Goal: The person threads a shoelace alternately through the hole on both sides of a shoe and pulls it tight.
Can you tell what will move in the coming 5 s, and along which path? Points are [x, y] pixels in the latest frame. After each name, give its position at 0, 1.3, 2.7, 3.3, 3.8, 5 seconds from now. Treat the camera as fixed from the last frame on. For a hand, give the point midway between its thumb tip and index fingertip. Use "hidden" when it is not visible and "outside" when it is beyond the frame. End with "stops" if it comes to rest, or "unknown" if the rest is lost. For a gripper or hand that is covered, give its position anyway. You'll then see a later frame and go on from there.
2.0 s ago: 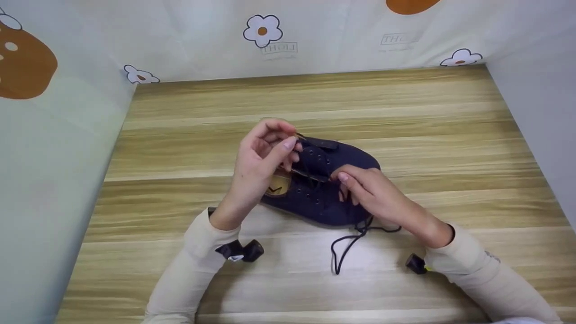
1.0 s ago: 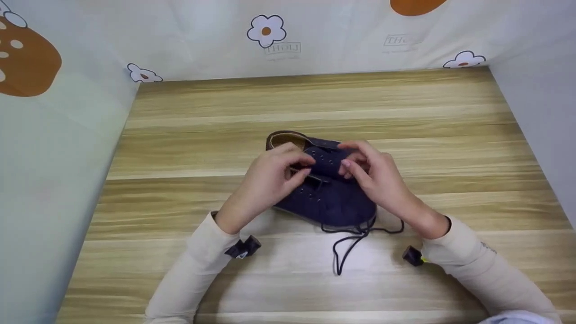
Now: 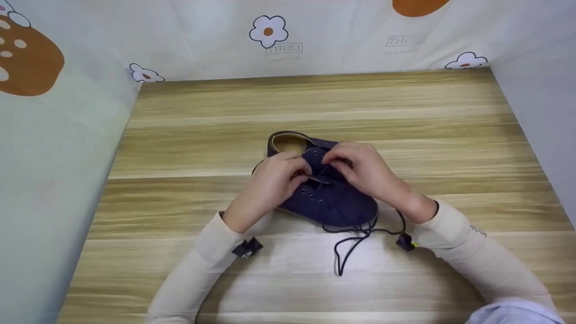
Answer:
left hand: [306, 179] [305, 177] [302, 181] [308, 181] [278, 170] [287, 175]
right hand: [323, 165] [318, 167] [317, 172] [315, 177] [327, 171] [323, 178]

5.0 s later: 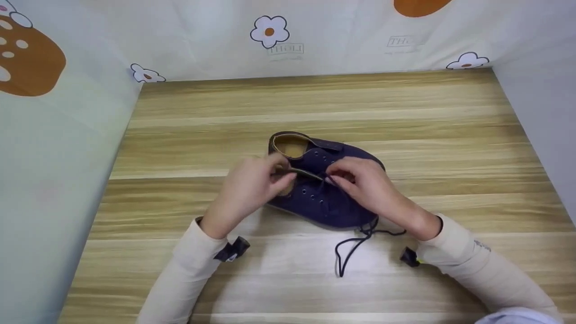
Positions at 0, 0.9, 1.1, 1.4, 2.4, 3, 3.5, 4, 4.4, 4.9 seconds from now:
dark shoelace: [322, 186] [322, 186] [321, 186] [322, 187] [322, 187] [322, 188] [323, 189] [323, 188] [312, 186] [302, 184]
left hand: [288, 176] [273, 166] [246, 152] [238, 146] [310, 185] [291, 182] [282, 166] [290, 173] [292, 172] [299, 172]
right hand: [325, 178] [327, 184] [327, 185] [325, 185] [325, 185] [326, 185] [327, 186] [325, 186] [312, 192] [306, 196]

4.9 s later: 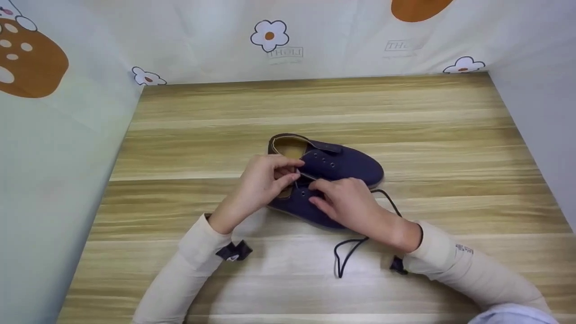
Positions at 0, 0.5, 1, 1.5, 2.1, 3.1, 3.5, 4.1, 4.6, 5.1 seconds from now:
left hand: [298, 173] [303, 176] [304, 181] [302, 201] [286, 168] [296, 203] [279, 192] [284, 184] [270, 183] [285, 178]

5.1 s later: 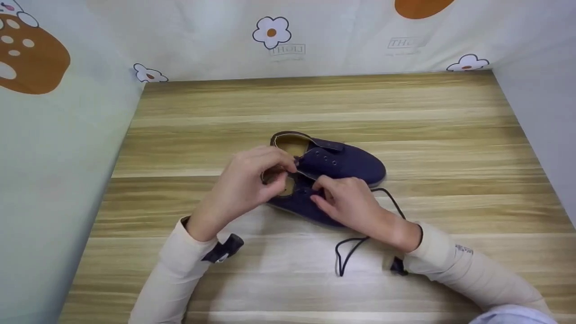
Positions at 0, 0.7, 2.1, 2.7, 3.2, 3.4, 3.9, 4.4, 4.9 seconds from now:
dark shoelace: [300, 188] [299, 189] [297, 188] [305, 188] [311, 186] stops
left hand: [287, 175] [281, 174] [264, 169] [286, 168] [292, 179] [294, 182] [294, 179] [294, 186] [296, 186]
right hand: [309, 196] [309, 196] [309, 195] [311, 188] [311, 179] stops

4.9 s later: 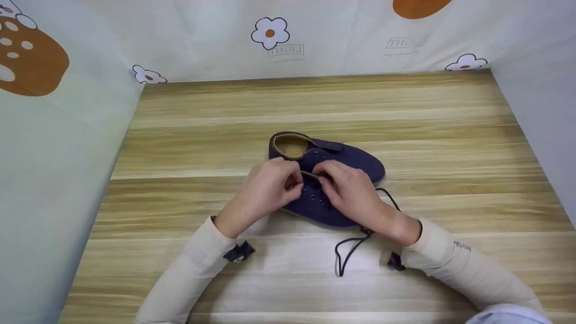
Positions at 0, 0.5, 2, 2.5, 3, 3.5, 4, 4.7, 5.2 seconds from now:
left hand: [296, 187] [297, 185] [297, 136] [292, 140] [303, 171] [302, 161] [287, 149] [281, 159] [282, 160]

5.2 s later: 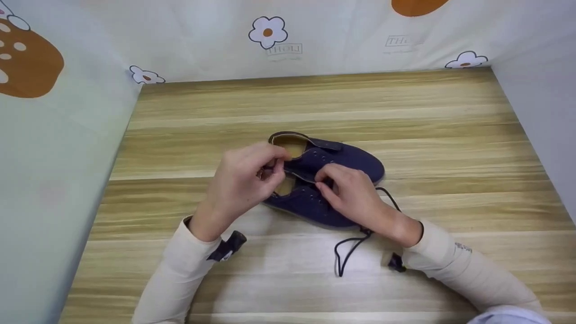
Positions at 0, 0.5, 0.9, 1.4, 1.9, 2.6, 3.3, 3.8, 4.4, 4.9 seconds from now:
dark shoelace: [310, 186] [309, 187] [309, 186] [320, 188] [324, 190] [358, 230] [322, 187] [322, 187] [323, 183] [322, 175]
left hand: [280, 162] [280, 162] [287, 178] [283, 191] [347, 231] [363, 216] [271, 142] [294, 142] [310, 177] [302, 180]
right hand: [313, 185] [313, 185] [313, 185] [320, 178] [330, 168] [337, 164] [337, 169] [334, 173] [327, 182] [329, 175]

